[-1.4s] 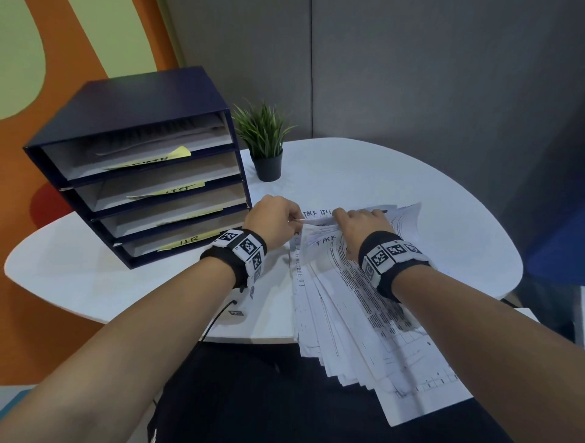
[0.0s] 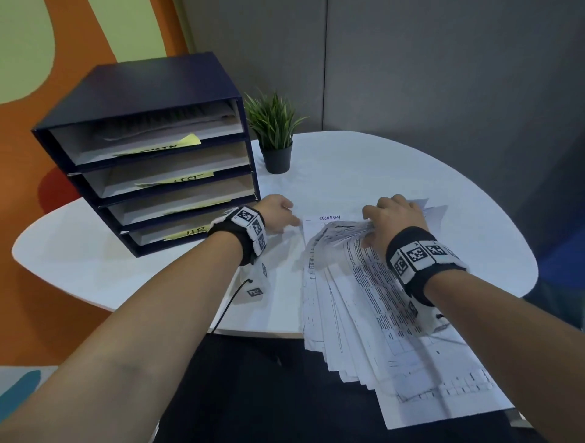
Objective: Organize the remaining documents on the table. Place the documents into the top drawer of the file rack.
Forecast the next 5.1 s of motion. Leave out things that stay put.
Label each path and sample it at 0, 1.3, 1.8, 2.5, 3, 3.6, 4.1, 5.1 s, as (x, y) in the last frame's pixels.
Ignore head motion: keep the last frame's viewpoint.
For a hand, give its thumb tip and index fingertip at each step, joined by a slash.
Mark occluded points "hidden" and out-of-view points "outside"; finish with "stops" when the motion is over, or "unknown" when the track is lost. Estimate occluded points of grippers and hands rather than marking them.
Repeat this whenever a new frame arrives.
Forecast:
task list sheet with black heading: (379, 292) (356, 243) (355, 237) (313, 201) (259, 235) (183, 211) (196, 229) (163, 179)
loose pile of printed documents: (352, 315) (363, 300) stops
left hand: (300, 220)/(294, 206) (304, 199)/(295, 194) (309, 215)/(302, 219) (258, 178)/(267, 187) (177, 205)/(184, 216) (68, 186)/(79, 205) (121, 194)/(148, 197) (124, 208)/(123, 216)
right hand: (364, 238)/(366, 218) (377, 206)/(381, 192) (390, 222)/(393, 213) (363, 186)/(356, 185) (305, 210)/(292, 205) (250, 198)/(235, 196) (252, 219)/(246, 220) (225, 169)/(227, 169)

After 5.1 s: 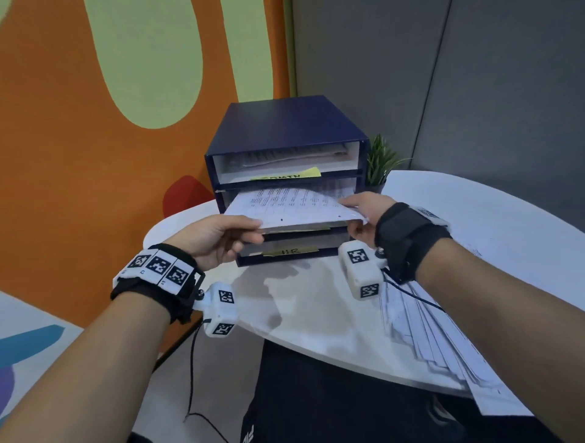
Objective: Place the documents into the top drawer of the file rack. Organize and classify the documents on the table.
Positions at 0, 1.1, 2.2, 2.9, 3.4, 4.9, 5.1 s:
task list sheets with blue heading: (455, 253) (455, 253) (513, 324) (458, 299) (438, 261) (443, 261) (445, 267)
left hand: (261, 226)/(259, 233) (382, 236)/(386, 229) (440, 272)/(449, 269) (403, 249)/(404, 255) (385, 239)/(379, 241) (377, 240)/(382, 245) (389, 254)/(387, 248)
right hand: (341, 201)/(346, 202) (441, 219)/(435, 217) (505, 273)/(509, 221) (509, 229)/(499, 204) (486, 243)/(486, 245) (520, 237)/(500, 252) (516, 241)/(499, 253)

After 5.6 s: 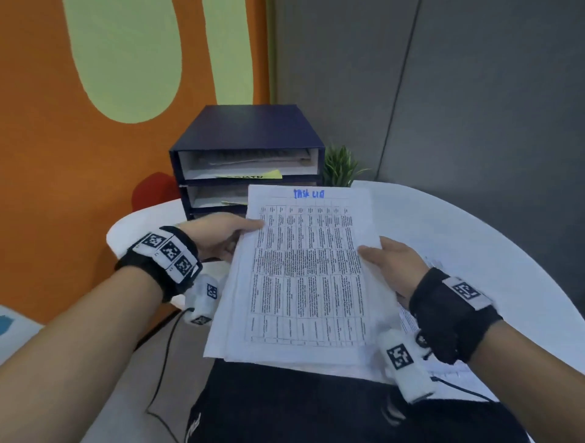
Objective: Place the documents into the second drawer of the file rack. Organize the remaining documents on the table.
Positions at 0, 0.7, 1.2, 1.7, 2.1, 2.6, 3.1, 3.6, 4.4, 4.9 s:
task list sheets with blue heading: (306, 274) (259, 234) (238, 208) (243, 194) (252, 186) (259, 192) stops
printed sheet headed Security: hidden hidden hidden hidden hidden hidden (417, 303) (415, 308) (411, 303) (437, 357)
loose pile of printed documents: (439, 365) (439, 365) (439, 365) (439, 365) (439, 365) (439, 365) (439, 365) (439, 365) (439, 365) (395, 310)
left hand: (265, 225)/(265, 244) (231, 232)/(238, 240) (200, 210)/(208, 215) (218, 202)/(221, 212) (216, 190)/(221, 186) (261, 200)/(271, 203) (378, 243)/(380, 244) (380, 254)/(370, 235) (377, 261)/(389, 254) (401, 284)/(397, 287)
right hand: (355, 248)/(351, 246) (313, 199)/(312, 197) (291, 214)/(296, 216) (295, 187)/(296, 193) (291, 189)/(292, 187) (318, 201)/(312, 196) (446, 267)/(442, 265) (435, 299)/(436, 298) (427, 291)/(436, 233) (437, 298)/(426, 273)

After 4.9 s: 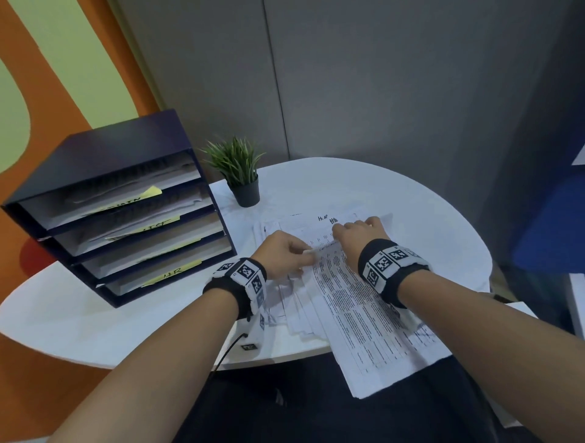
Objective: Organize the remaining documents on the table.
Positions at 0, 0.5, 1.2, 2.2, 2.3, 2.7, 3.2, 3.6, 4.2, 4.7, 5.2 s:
printed sheet headed Security: (364, 311) (361, 312) (360, 315) (365, 305) (357, 295) (348, 263) (339, 265) (344, 277) (371, 311) (366, 301) (363, 299)
left hand: (316, 256)/(315, 260) (307, 241)/(300, 229) (290, 237)/(283, 221) (306, 243)/(302, 248) (313, 231)/(309, 241) (316, 224)/(302, 214) (307, 223)/(301, 236) (307, 243)/(306, 251) (314, 278)/(317, 271) (299, 243)/(282, 215) (304, 243)/(298, 241)
right hand: (353, 256)/(339, 236) (356, 251)/(343, 237) (354, 254)/(340, 235) (349, 230)/(340, 226) (353, 223)/(338, 217) (360, 206)/(338, 199) (351, 210)/(331, 206) (362, 220)/(340, 219) (363, 234)/(350, 243) (355, 241)/(346, 243) (350, 230)/(332, 214)

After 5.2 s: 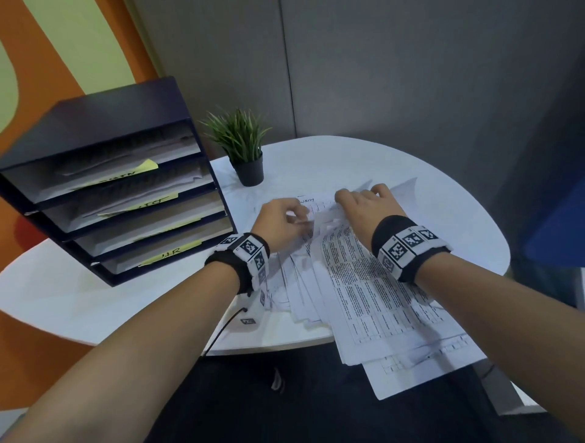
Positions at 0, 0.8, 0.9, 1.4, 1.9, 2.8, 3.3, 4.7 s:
left hand: (310, 226)/(304, 224) (302, 211)/(281, 190) (300, 204)/(292, 193) (289, 220)/(293, 213) (293, 217)/(270, 193) (260, 212)/(262, 207) (282, 207)/(270, 198) (278, 128)/(273, 137)
right hand: (360, 215)/(341, 196) (365, 217)/(347, 214) (363, 219)/(344, 211) (361, 218)/(348, 219) (368, 216)/(349, 218) (363, 220)/(344, 222) (367, 219)/(347, 219) (354, 214)/(337, 214)

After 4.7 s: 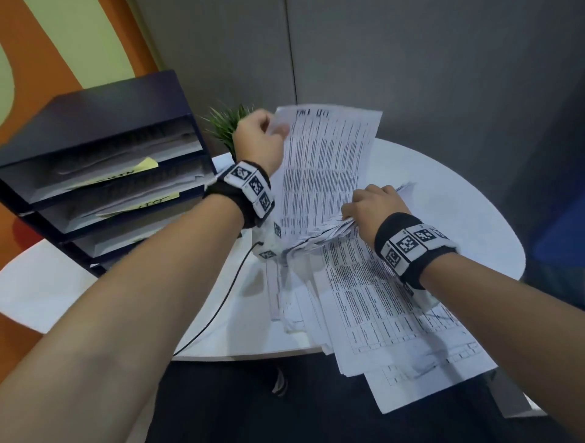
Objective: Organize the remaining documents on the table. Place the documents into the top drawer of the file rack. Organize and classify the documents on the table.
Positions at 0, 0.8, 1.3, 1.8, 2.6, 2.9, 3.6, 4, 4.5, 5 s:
task list sheet with black heading: (322, 174) (270, 63) (312, 176) (250, 273) (145, 229) (132, 217) (103, 190) (122, 193) stops
printed sheet headed Security: (375, 297) (293, 250) (293, 250) (293, 250) (293, 250) (293, 250) (293, 250) (293, 250) (328, 248) (334, 258)
loose pile of printed documents: (324, 283) (353, 286) stops
left hand: (283, 125)/(278, 134) outside (208, 118)/(211, 124) (173, 221)/(179, 227) (107, 235)/(121, 237) (80, 205)/(97, 214) (52, 204)/(64, 207) (91, 202)/(106, 192) (308, 225)/(285, 227) (300, 251)/(289, 249)
right hand: (362, 216)/(344, 215) (327, 201)/(318, 166) (378, 150)/(369, 157) (276, 220)/(266, 213) (184, 179)/(187, 179) (189, 197)/(188, 200) (181, 171)/(185, 176) (182, 189)/(181, 195) (352, 240)/(351, 231) (349, 245)/(368, 228)

